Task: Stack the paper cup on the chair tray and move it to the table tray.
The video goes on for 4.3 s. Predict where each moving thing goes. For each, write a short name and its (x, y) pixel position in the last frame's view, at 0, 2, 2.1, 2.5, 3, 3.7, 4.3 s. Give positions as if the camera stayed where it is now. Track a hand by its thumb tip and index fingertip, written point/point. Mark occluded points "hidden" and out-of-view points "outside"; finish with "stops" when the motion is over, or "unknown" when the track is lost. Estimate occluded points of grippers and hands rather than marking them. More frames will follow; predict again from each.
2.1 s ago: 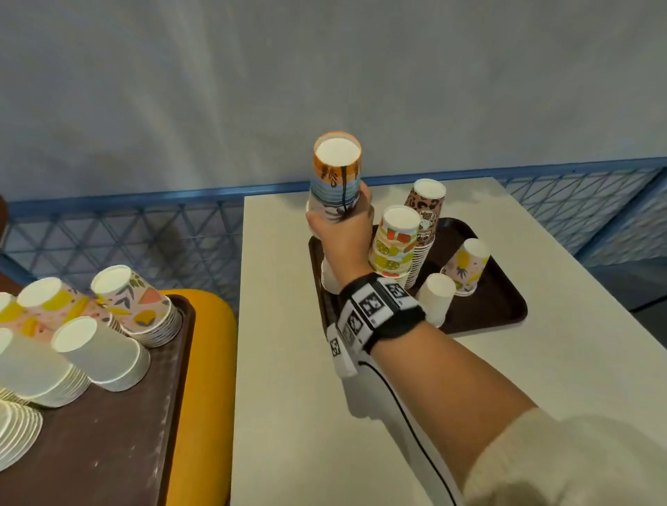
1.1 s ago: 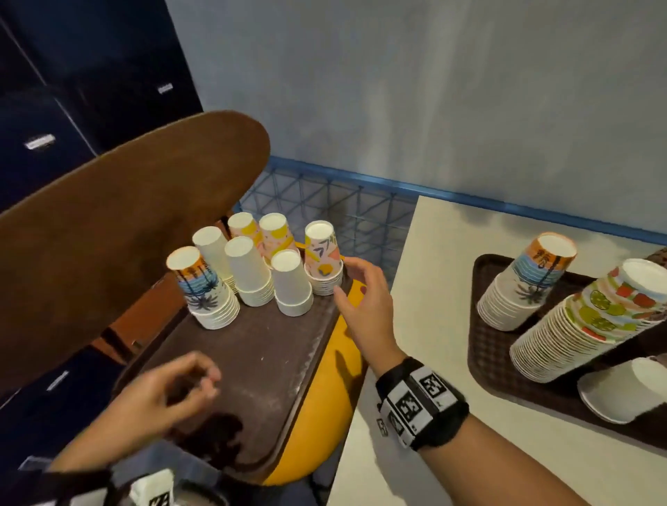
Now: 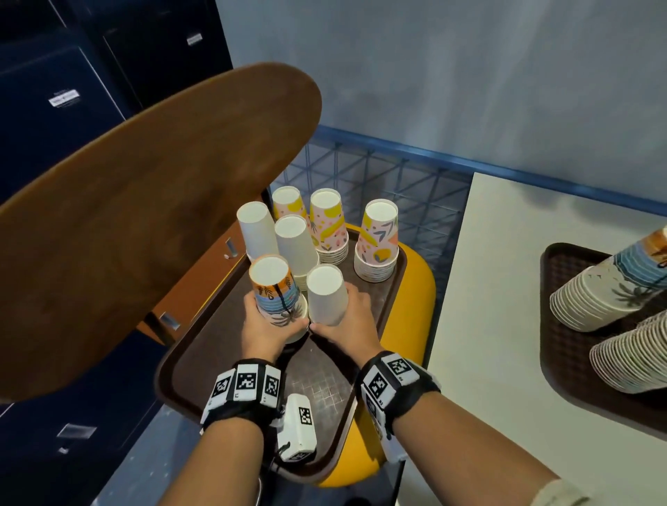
palm-print paper cup stack: (276, 292) outside stops
white paper cup stack: (327, 295) outside outside outside outside stops
white paper cup stack: (296, 246) (296, 246) (296, 246) (296, 246) (296, 246) (294, 249) (302, 269)
pink patterned paper cup stack: (377, 240) (377, 240) (377, 240) (377, 240) (377, 240) (377, 238) (362, 257)
right hand: (310, 327)/(337, 286) outside outside outside outside (361, 252)/(391, 214) (348, 284)/(368, 251)

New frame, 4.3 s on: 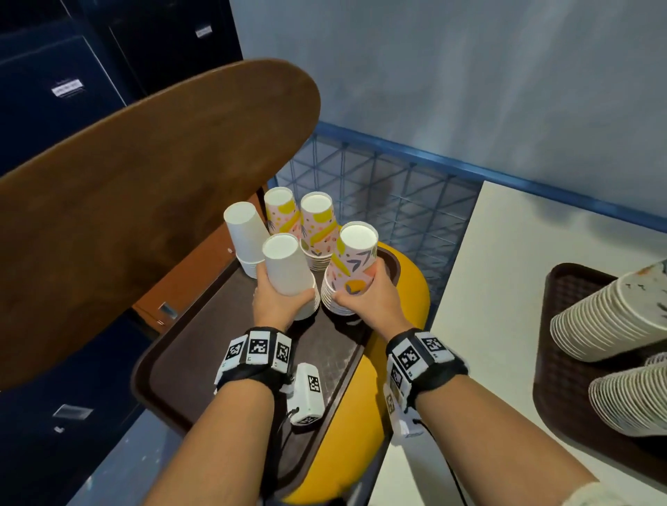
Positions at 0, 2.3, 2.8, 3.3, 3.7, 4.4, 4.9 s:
white paper cup stack: (290, 273) hidden outside stops
white paper cup stack: (247, 236) (247, 236) (247, 236) (247, 236) (247, 236) (263, 245) (269, 277)
pink patterned paper cup stack: (351, 266) outside stops
pink patterned paper cup stack: (319, 226) (319, 226) (319, 226) (319, 226) (319, 226) (317, 236) (315, 270)

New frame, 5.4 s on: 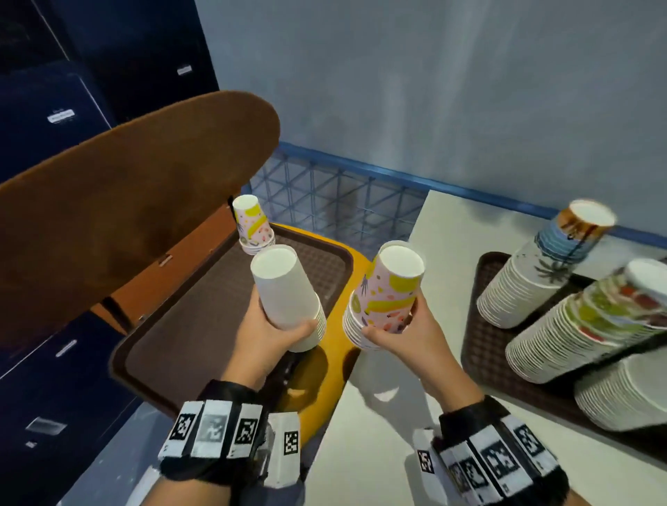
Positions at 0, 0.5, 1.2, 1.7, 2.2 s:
white paper cup stack: (288, 295) (571, 341) outside outside outside
pink patterned paper cup stack: (386, 294) outside outside outside outside
left hand: (320, 328)/(285, 277) outside/(611, 326) outside unknown
right hand: (358, 330)/(386, 281) outside outside unknown

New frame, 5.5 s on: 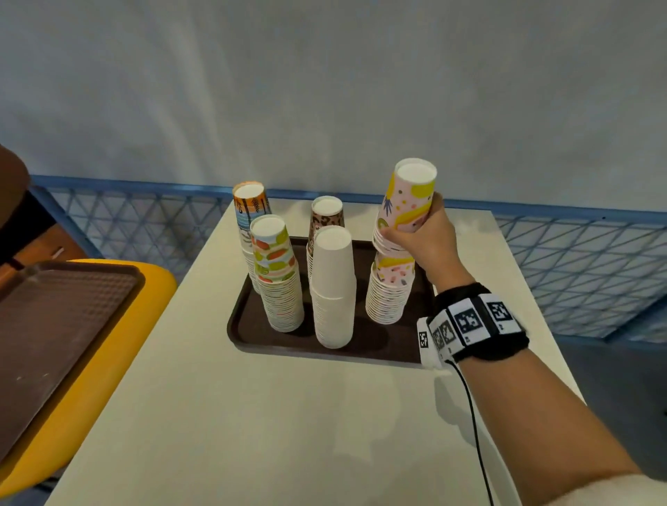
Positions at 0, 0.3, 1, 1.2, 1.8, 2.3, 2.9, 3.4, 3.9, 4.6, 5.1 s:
palm-print paper cup stack: (249, 209) (249, 209) (249, 209) (249, 209) (249, 209) (249, 209) (249, 209) (249, 209) (260, 216) (272, 202) (272, 200)
white paper cup stack: (333, 276) (333, 276) (347, 271) (354, 266) (371, 241) (382, 225) (382, 219) stops
pink patterned paper cup stack: hidden hidden (405, 251) (410, 246) (410, 231) (419, 215) stops
green fruit-print paper cup stack: (276, 272) (276, 272) (276, 272) (276, 272) (276, 272) (276, 272) (276, 272) (275, 265) (295, 231) (301, 202) (301, 202)
leopard-print paper cup stack: (326, 216) (326, 216) (326, 216) (326, 216) (338, 217) (346, 210) stops

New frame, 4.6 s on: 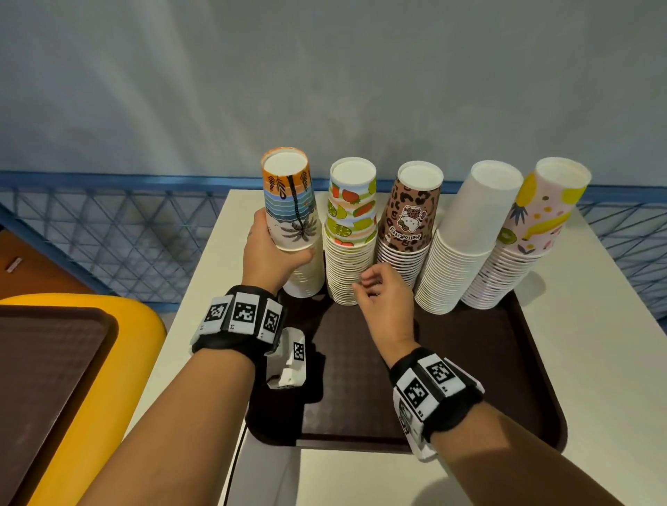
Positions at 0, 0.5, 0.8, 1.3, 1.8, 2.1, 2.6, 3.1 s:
white paper cup stack: (469, 236) (469, 236) (469, 236) (469, 236) (464, 236) (460, 225) (456, 220) (456, 220)
pink patterned paper cup stack: (532, 228) (532, 228) (532, 228) (532, 228) (532, 228) (532, 228) (519, 225) (516, 222)
green fruit-print paper cup stack: (350, 230) (350, 230) (350, 230) (351, 212) stops
left hand: (314, 249)/(282, 213) (313, 245)/(281, 206) (316, 247)/(268, 205) (364, 264)/(331, 226) (376, 265)/(330, 227) (378, 269)/(329, 229) (385, 274)/(332, 237) (386, 282)/(332, 244)
right hand: (354, 283)/(360, 278) (339, 298)/(356, 265) (355, 296)/(374, 274) (368, 305)/(403, 262) (419, 312)/(446, 297) (413, 301)/(451, 277) (448, 296)/(488, 283) (455, 305)/(495, 279)

